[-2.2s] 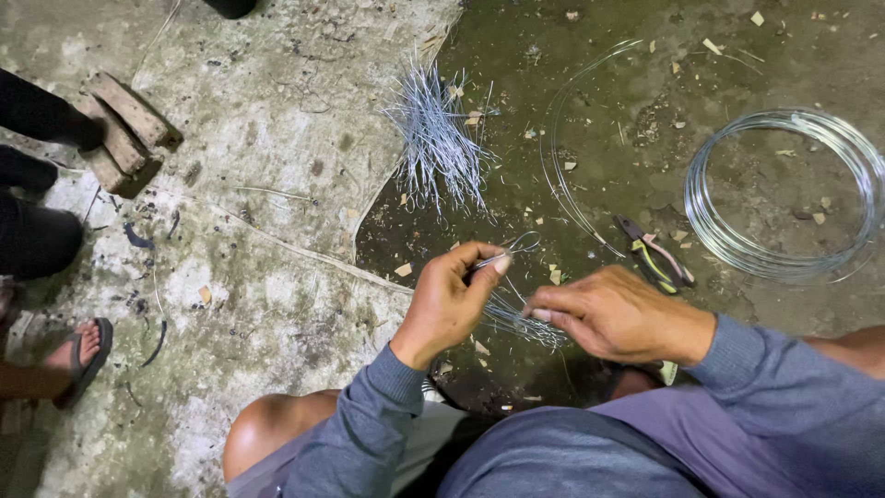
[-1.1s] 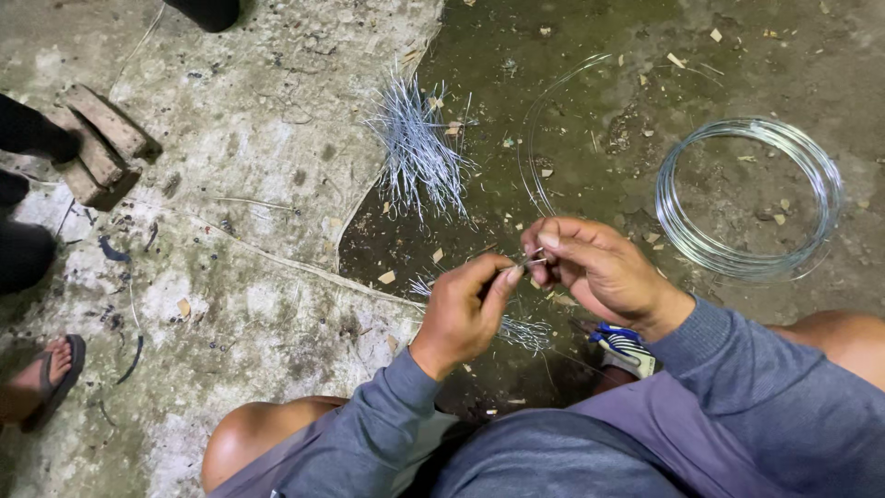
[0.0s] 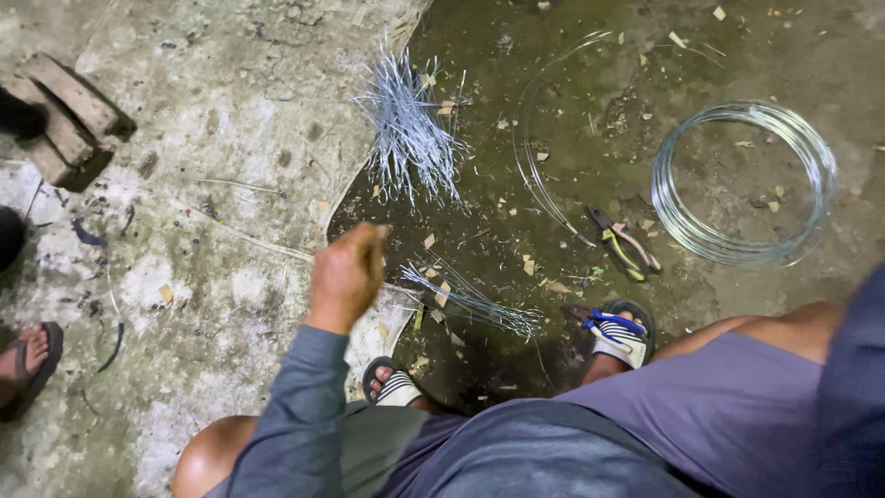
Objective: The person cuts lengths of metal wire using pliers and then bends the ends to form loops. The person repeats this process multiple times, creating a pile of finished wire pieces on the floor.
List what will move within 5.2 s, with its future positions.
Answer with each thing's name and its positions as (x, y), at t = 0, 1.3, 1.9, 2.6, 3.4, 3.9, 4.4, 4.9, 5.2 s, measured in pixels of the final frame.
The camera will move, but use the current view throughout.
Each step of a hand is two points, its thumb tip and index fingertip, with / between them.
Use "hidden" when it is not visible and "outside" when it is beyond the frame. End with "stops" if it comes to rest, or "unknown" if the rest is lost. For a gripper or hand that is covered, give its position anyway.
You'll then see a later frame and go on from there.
blue and cream handled pliers: (603, 321) hidden (595, 316) (583, 300) (535, 278) (532, 279) (536, 273) (544, 277) (545, 281)
looped wire strands: hidden (499, 195) (477, 148) (547, 129) (597, 180) (612, 197) (609, 194) (560, 140) (562, 163)
left hand: (382, 229)/(383, 242) (510, 268)/(514, 257) (485, 249)/(491, 237) (476, 239)/(479, 228) (479, 255)/(479, 246) (490, 261)/(488, 253) (487, 255)/(483, 244) (480, 256)/(490, 256) (479, 258)/(491, 260)
right hand: (769, 73)/(792, 91) (527, 276)/(530, 267) (587, 320)/(600, 288) (587, 311)/(598, 308) (543, 304)/(526, 305) (534, 310)/(529, 307) (539, 299)/(540, 310) (550, 305)/(538, 306) (551, 313)/(541, 304)

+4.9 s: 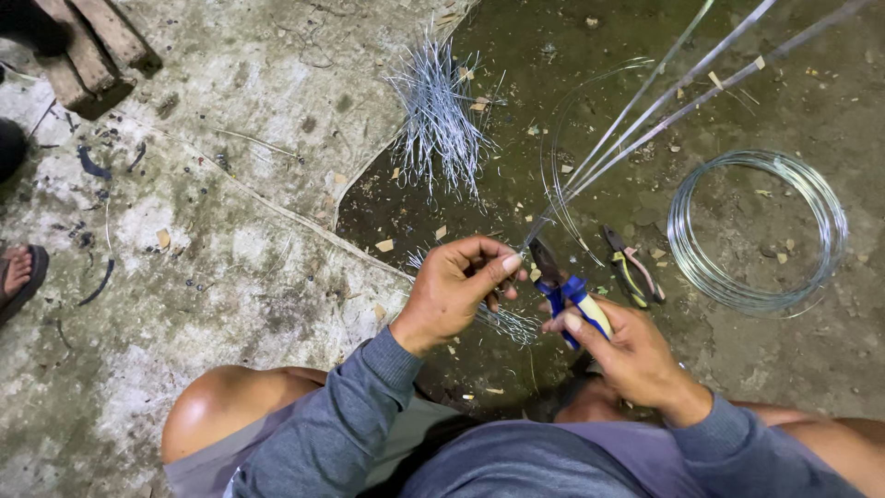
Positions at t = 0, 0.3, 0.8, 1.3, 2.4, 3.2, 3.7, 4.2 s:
looped wire strands: (608, 159) (606, 182) (606, 179) (600, 178) (580, 170) (584, 172) (567, 169) (572, 171)
left hand: (508, 263)/(517, 264) (507, 264)/(517, 268) (506, 263)/(516, 269) (511, 265)/(502, 247) (505, 269)/(506, 262) (508, 265)/(521, 272) stops
right hand: (568, 323)/(554, 322) (570, 330)/(560, 320) (568, 334)/(573, 322) (557, 322)/(564, 311) (555, 328)/(557, 317) (552, 326)/(558, 315) (555, 318)/(555, 306) (558, 320)/(557, 304)

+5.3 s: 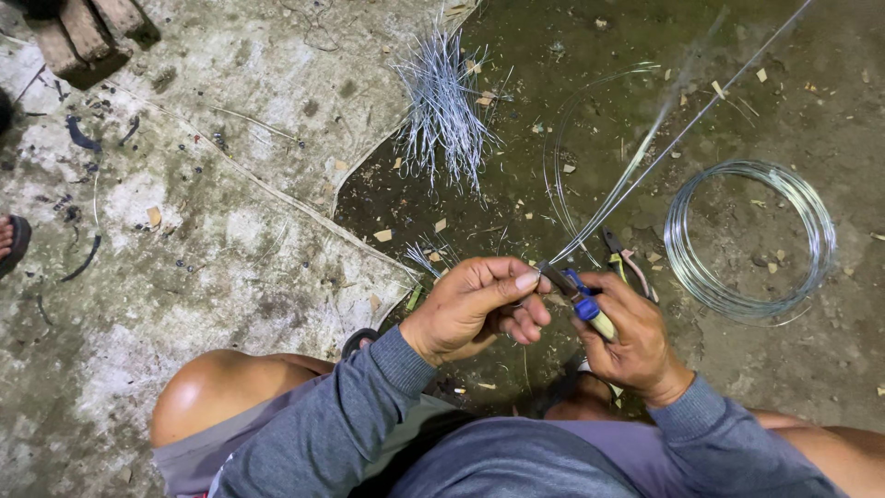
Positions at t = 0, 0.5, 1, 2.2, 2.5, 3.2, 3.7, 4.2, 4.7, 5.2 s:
blue and cream handled pliers: (584, 304) (576, 292) (598, 261) (564, 289) (567, 293) (599, 342) stops
looped wire strands: (615, 194) (574, 186) (553, 196) (472, 209) (425, 107) hidden hidden hidden hidden hidden
looped wire strands: hidden hidden hidden hidden hidden hidden (455, 285) (443, 284) (528, 256) (544, 255)
single thin wire strand: hidden hidden hidden (498, 260) (498, 260) (498, 260) (493, 255) (546, 256) (597, 187) (678, 138)
left hand: (523, 275)/(543, 288) (526, 266)/(529, 265) (543, 285)/(551, 276) (487, 264)/(488, 266) (450, 161)/(425, 167) (480, 308)/(486, 302) (487, 313)/(486, 313) (489, 303)/(497, 294) (521, 266)/(519, 260) (538, 271)/(539, 260)
right hand: (577, 316)/(579, 302) (574, 316)/(575, 300) (576, 306)/(589, 308) (559, 315)/(576, 316) (567, 312)/(584, 315) (550, 315)/(545, 295) (511, 311)/(501, 302) (550, 278)/(545, 266) (601, 238)/(594, 221) (634, 191)/(640, 173)

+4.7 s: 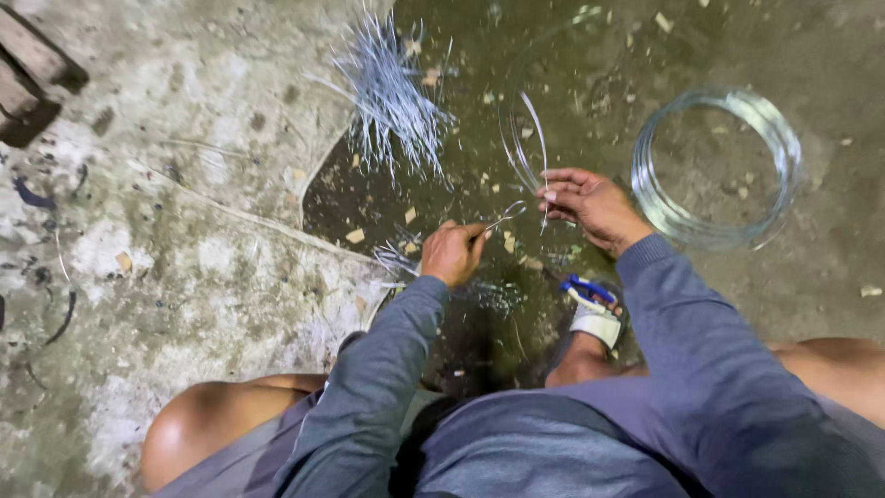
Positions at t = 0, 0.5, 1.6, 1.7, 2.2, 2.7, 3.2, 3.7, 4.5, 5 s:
looped wire strands: (491, 224) (498, 221) (461, 221) (474, 217) (539, 185) (578, 190) (592, 196) (598, 196) (604, 189) (564, 160)
single thin wire strand: (541, 145) (597, 84) (506, 131) (516, 132) hidden hidden hidden hidden hidden hidden
left hand: (485, 235)/(483, 230) (495, 237)/(494, 226) (461, 225)/(470, 232) (468, 231)/(475, 236) (485, 258)/(513, 265) (496, 275)/(522, 287) (508, 292)/(532, 308) (508, 293)/(533, 312) (502, 292)/(524, 310) (478, 264)/(497, 279)
right hand: (554, 193)/(547, 178) (569, 142)/(572, 124) (486, 200)/(472, 191) (487, 192)/(475, 200) (611, 40)/(582, 59) (695, 19)/(659, 41) (734, 7)/(699, 33) (742, 7)/(705, 32) (758, 5)/(714, 33) (606, 118)/(574, 105)

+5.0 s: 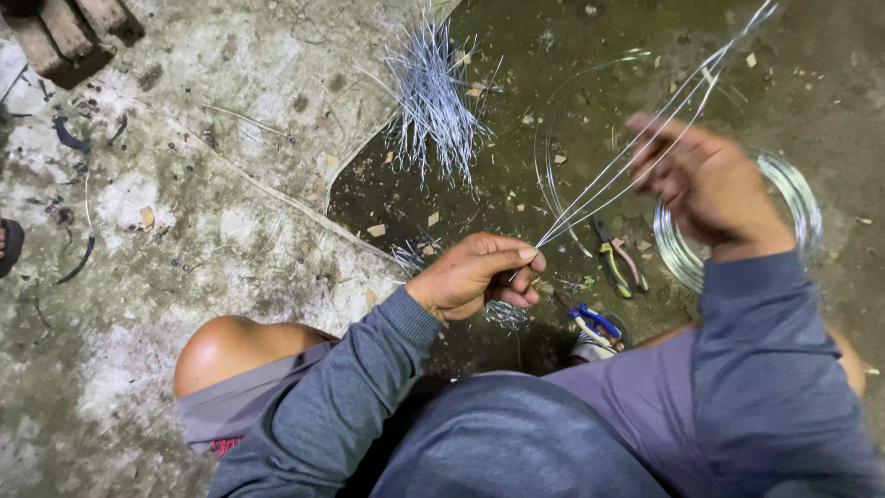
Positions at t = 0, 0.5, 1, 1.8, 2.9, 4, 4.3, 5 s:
looped wire strands: (622, 169) (614, 185) (633, 182) (628, 190) (551, 196) (564, 212) (568, 203) (573, 211)
left hand: (526, 250)/(540, 267) (527, 254)/(537, 270) (518, 258)/(526, 275) (525, 267)/(542, 287) (543, 215)/(539, 192) (541, 231)/(543, 227) (551, 228)/(545, 206) (544, 231)/(551, 213)
right hand: (665, 140)/(635, 127) (644, 156)/(628, 161) (712, 123)/(686, 128) (739, 93)/(720, 109) (558, 189)/(546, 187) (566, 210)/(563, 216) (560, 212)/(555, 217) (573, 222)/(564, 223)

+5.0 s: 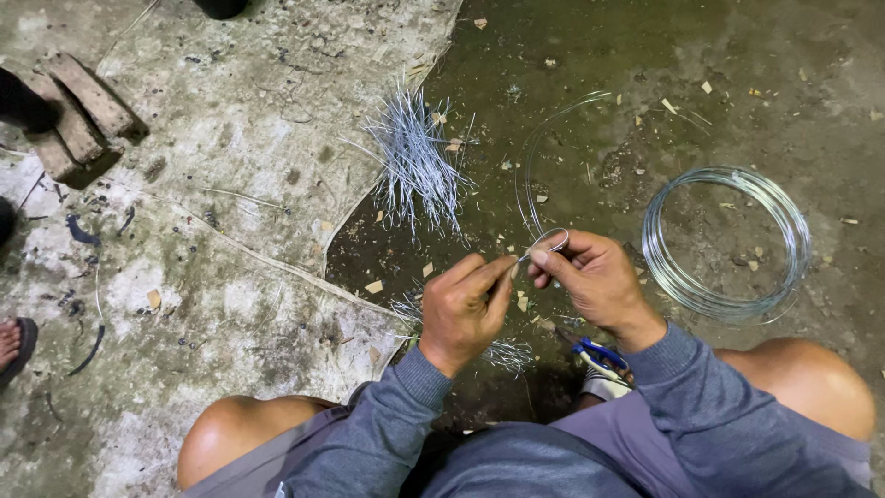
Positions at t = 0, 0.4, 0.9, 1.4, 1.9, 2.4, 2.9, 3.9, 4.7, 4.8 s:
looped wire strands: (535, 249) (530, 247) (528, 258) (534, 264) (532, 263) (534, 256) (525, 262) (530, 276) (531, 259) (531, 257)
left hand: (509, 272)/(512, 255) (506, 270)/(505, 253) (512, 275)/(509, 268) (516, 278)/(515, 269) (513, 276)/(513, 267) (508, 269)/(510, 261) (512, 275)/(509, 267) (514, 288)/(516, 280) (509, 273)/(507, 262) (508, 273)/(507, 263)
right hand: (540, 258)/(532, 260) (544, 260)/(561, 234) (554, 271)/(553, 257) (555, 275)/(554, 264) (554, 265)/(557, 256) (570, 260)/(559, 234) (546, 269)/(544, 257) (550, 282)/(549, 269) (552, 264)/(544, 249) (549, 258)/(542, 247)

